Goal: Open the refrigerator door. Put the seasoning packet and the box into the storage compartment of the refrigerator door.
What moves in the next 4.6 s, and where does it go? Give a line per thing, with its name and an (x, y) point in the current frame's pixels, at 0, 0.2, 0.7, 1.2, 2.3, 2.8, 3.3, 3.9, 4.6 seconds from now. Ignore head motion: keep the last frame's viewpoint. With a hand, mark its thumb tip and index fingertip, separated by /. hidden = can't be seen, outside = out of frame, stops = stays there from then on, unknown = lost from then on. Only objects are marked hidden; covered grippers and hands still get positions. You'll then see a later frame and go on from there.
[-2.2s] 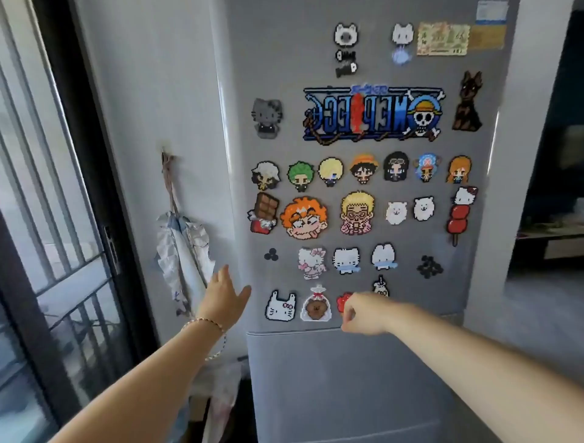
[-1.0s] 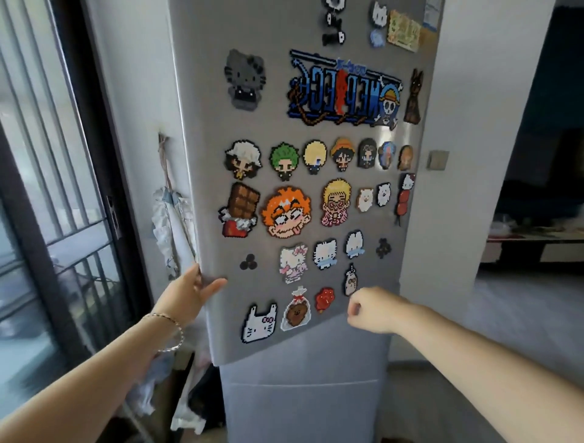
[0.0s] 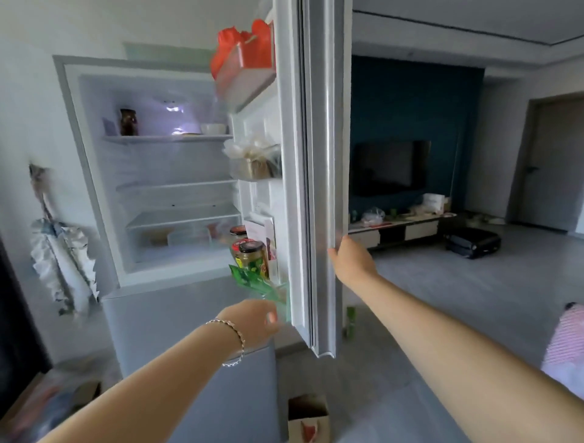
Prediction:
gray upper refrigerator door: (287, 174) (309, 165) (328, 167) (326, 170) hidden hidden hidden hidden hidden
left hand: (277, 317)/(275, 318) (309, 299)/(305, 301) (351, 265)/(341, 270) (337, 272)/(327, 276) unknown
right hand: (332, 243)/(339, 247) (372, 235)/(373, 236) (408, 212)/(405, 215) (403, 237)/(406, 240) unknown

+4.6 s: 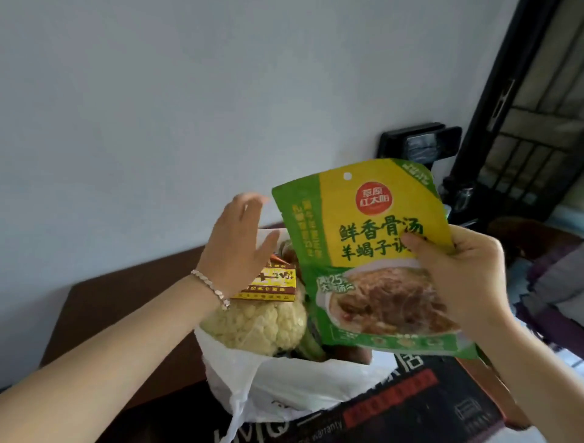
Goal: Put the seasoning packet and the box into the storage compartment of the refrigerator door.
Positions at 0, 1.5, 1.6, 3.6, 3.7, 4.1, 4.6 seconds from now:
small yellow spice box: (267, 283) outside outside hidden hidden hidden hidden
left hand: (281, 227)/(267, 199) outside outside unknown

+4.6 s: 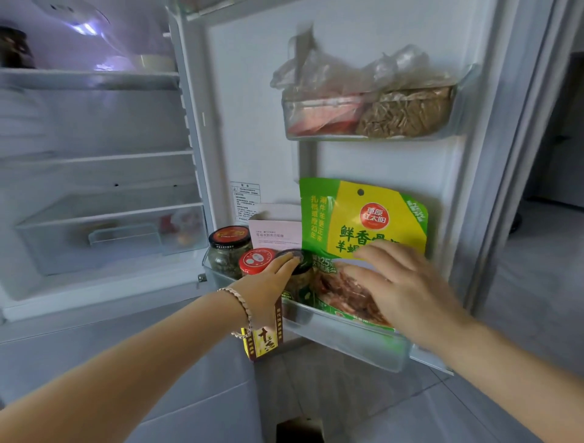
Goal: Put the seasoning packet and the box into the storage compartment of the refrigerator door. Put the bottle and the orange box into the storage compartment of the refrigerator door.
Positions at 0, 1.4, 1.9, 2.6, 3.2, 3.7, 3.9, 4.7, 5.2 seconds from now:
small yellow spice box: (262, 331) (386, 318) stops
left hand: (277, 326)/(299, 250) (303, 282)/(307, 249) (192, 321)/(197, 322) unknown
right hand: (371, 261)/(352, 260) (392, 317)/(402, 290) (226, 326)/(223, 316) outside unknown

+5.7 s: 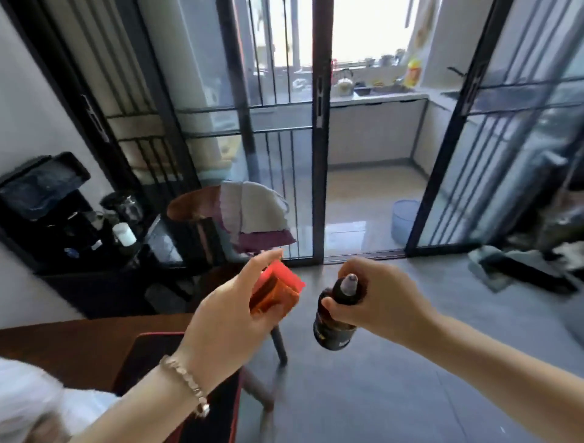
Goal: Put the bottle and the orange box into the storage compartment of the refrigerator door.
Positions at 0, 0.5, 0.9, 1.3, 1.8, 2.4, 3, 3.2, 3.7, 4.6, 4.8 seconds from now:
dark sauce bottle with nozzle: (336, 318) outside outside outside outside outside outside outside outside hidden hidden
small orange box: (276, 290) outside outside outside outside outside outside outside outside hidden hidden
left hand: (296, 306)/(288, 247) outside outside outside outside outside unknown
right hand: (319, 303)/(340, 291) outside outside outside unknown

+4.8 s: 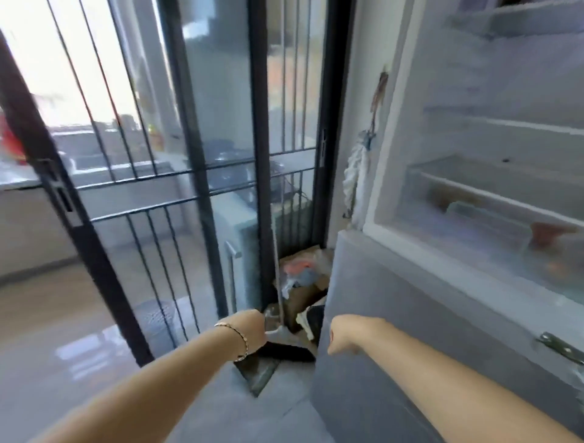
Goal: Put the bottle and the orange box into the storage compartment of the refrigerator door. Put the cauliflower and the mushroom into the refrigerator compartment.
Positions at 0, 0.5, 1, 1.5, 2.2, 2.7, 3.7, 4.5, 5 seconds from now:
left hand: (262, 327)/(255, 327) outside unknown
right hand: (331, 352)/(343, 353) outside unknown

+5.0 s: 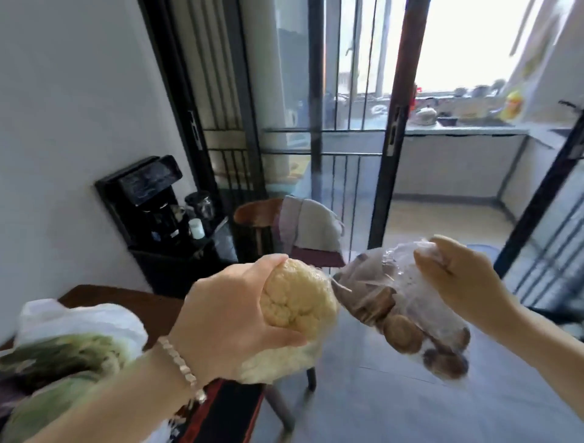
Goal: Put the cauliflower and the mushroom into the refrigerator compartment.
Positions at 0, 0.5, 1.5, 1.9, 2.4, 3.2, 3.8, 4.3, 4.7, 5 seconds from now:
wrapped cauliflower: (283, 318) outside outside outside outside hidden hidden hidden hidden hidden
clear bag of mushrooms: (406, 306) outside hidden hidden hidden hidden hidden hidden hidden hidden
left hand: (327, 351)/(301, 247) outside outside outside unknown
right hand: (416, 254)/(430, 275) outside unknown

